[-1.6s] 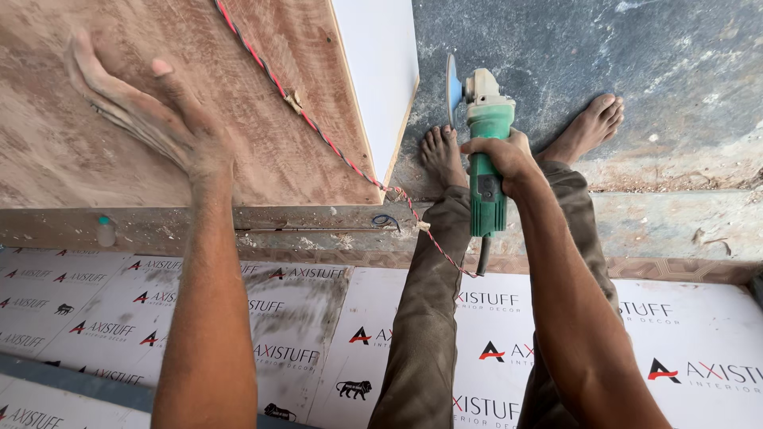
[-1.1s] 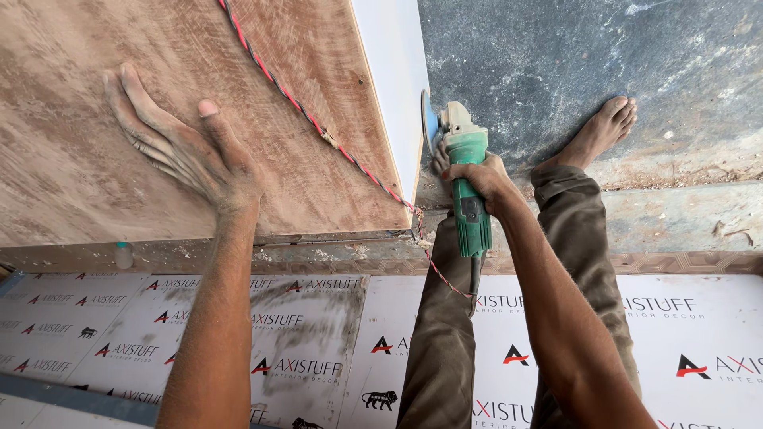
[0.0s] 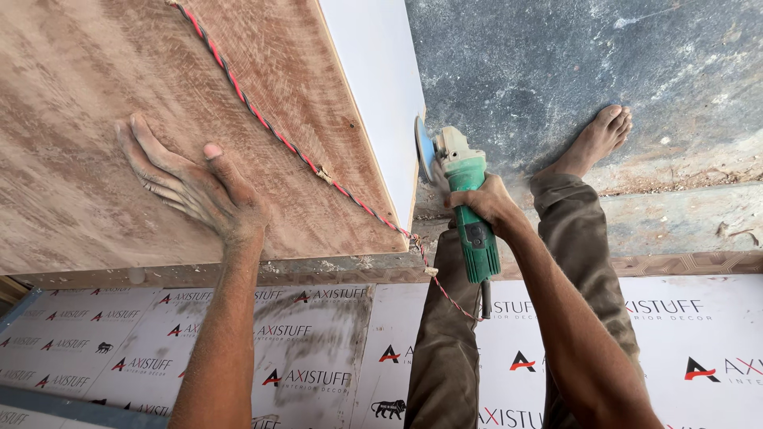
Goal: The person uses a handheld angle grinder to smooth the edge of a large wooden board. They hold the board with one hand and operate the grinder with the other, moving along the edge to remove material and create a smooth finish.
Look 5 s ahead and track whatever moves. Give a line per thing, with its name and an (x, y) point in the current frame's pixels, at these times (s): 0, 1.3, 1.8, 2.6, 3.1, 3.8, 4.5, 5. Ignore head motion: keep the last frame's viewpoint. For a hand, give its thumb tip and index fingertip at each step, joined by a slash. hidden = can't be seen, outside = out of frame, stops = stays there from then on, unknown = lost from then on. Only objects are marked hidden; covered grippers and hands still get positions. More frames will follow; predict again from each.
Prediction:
green angle grinder: (467, 197) (477, 261) (466, 260) (477, 258) (472, 238) (534, 299) (552, 315) (511, 309)
left hand: (207, 147)/(138, 124) (206, 152)/(139, 124) (211, 143)/(138, 113) (209, 141)/(132, 112) (205, 139)/(131, 114) (367, 177)/(360, 130) (552, 389)/(494, 324) (524, 376)/(512, 351)
right hand: (451, 208)/(459, 192) (455, 264)/(469, 243) (445, 269)/(461, 245) (454, 265)/(468, 240) (452, 249)/(473, 226) (513, 297)/(523, 283) (532, 310)/(529, 299) (516, 303)/(487, 275)

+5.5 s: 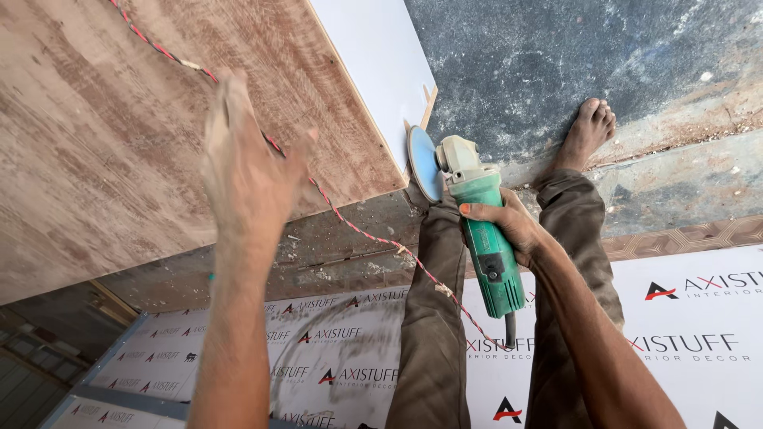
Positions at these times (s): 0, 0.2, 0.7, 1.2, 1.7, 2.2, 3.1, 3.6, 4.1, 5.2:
green angle grinder: (482, 217) (477, 220) (474, 191) (477, 194) (477, 185) (480, 152) (472, 143) (472, 122) (476, 177) (477, 216)
left hand: (315, 131)/(231, 70) (312, 86)/outside (311, 98)/outside (308, 94)/outside (304, 98)/outside (305, 96)/outside (307, 98)/outside (305, 101)/outside (312, 96)/outside (318, 92)/outside
right hand: (465, 208)/(463, 204) (461, 221)/(461, 209) (461, 191)/(462, 187) (462, 199)/(462, 187) (459, 186)/(464, 178) (464, 146)/(465, 147) (457, 125)/(455, 137) (458, 106)/(457, 122) (461, 165)/(460, 171) (455, 205)/(458, 208)

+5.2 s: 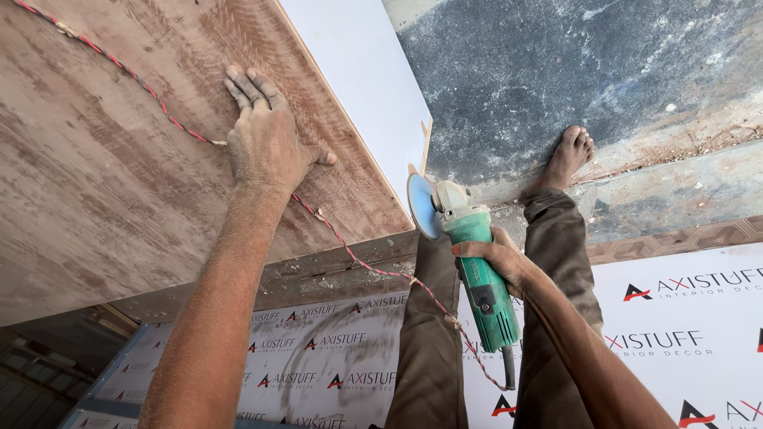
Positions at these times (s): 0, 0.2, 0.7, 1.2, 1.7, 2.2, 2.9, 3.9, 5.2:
green angle grinder: (476, 256) (486, 292) (464, 243) (441, 176) (510, 293) (592, 269) (591, 259) (463, 144) (464, 136)
left hand: (339, 158)/(250, 69) (338, 158)/(246, 70) (338, 160)/(246, 69) (340, 157)/(248, 66) (341, 155)/(268, 67) (415, 194)/(419, 155) (464, 178)/(457, 174) (227, 59)/(210, 45) (230, 58)/(205, 41)
right hand: (457, 249)/(458, 247) (467, 288)/(468, 280) (445, 242)/(443, 228) (425, 181)/(425, 171) (495, 288)/(490, 282) (594, 261)/(571, 250) (593, 248)/(567, 247) (442, 150)/(450, 136) (443, 143)/(452, 129)

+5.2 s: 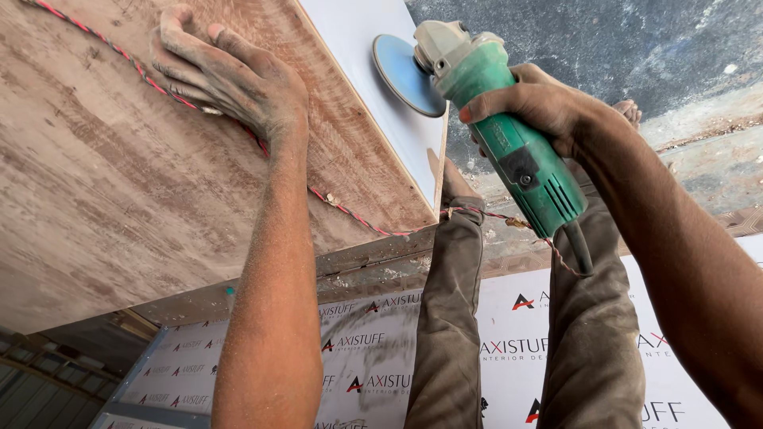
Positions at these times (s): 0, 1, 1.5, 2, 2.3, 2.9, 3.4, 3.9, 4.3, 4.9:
green angle grinder: (495, 117) (522, 196) (487, 113) (534, 228) (520, 177) (501, 133) (531, 205) (464, 46) (502, 136) (518, 142)
left hand: (215, 38)/(187, 22) (234, 55)/(199, 30) (222, 31)/(184, 23) (216, 27)/(193, 14) stops
right hand: (471, 126)/(479, 111) (500, 197)/(509, 188) (461, 119)/(478, 101) (508, 227)/(517, 212) (497, 172)/(506, 167) (473, 134)/(495, 120) (504, 197)/(511, 195) (439, 46)/(453, 46) (474, 132)/(494, 123) (494, 135)/(504, 137)

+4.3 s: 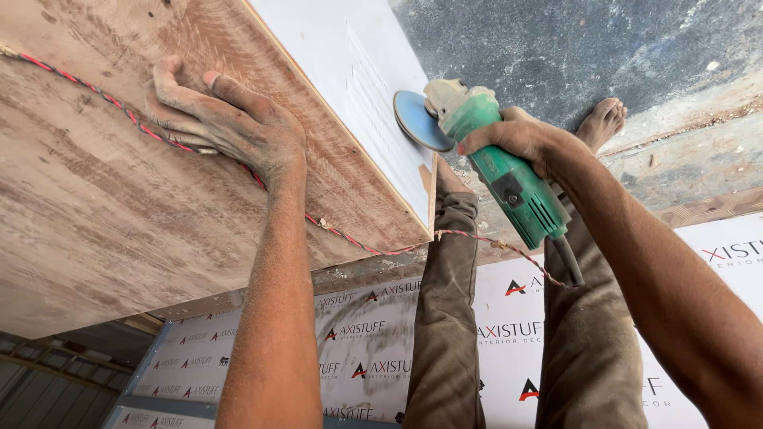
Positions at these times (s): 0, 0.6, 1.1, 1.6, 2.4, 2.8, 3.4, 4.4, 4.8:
green angle grinder: (492, 153) (509, 154) (451, 76) (509, 187) (446, 61) (495, 159) (483, 111) (507, 167) (471, 63)
right hand: (465, 153)/(484, 136) (485, 150)/(495, 147) (426, 78)/(441, 67) (487, 188)/(498, 176) (423, 57)/(446, 46) (473, 157)/(488, 145) (463, 107)/(478, 102) (487, 164)/(500, 161) (452, 52)/(453, 60)

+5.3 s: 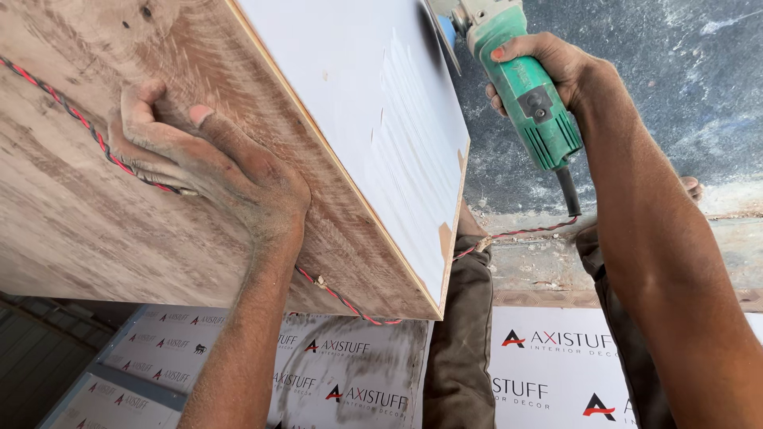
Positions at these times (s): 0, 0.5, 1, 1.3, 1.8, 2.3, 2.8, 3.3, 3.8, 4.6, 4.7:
green angle grinder: (515, 69) (517, 70) (536, 132) (545, 169) (565, 174) (539, 58) (535, 61) (546, 106) (554, 161) (540, 63) (537, 54)
left hand: (191, 123)/(161, 84) (193, 114)/(161, 84) (204, 123)/(163, 85) (206, 112)/(157, 86) (207, 122)/(169, 91) (212, 119)/(168, 97) (221, 147)/(194, 128) (213, 144)/(173, 129) (219, 141)/(182, 130) (224, 135)/(194, 128) (227, 137)/(197, 129)
right hand: (499, 57)/(496, 64) (500, 63)/(498, 68) (516, 120)/(517, 128) (526, 158)/(526, 166) (550, 160)/(540, 169) (525, 48)/(507, 48) (516, 56)/(505, 57) (529, 100)/(519, 107) (538, 152)/(530, 161) (521, 60)/(509, 54) (513, 55)/(506, 43)

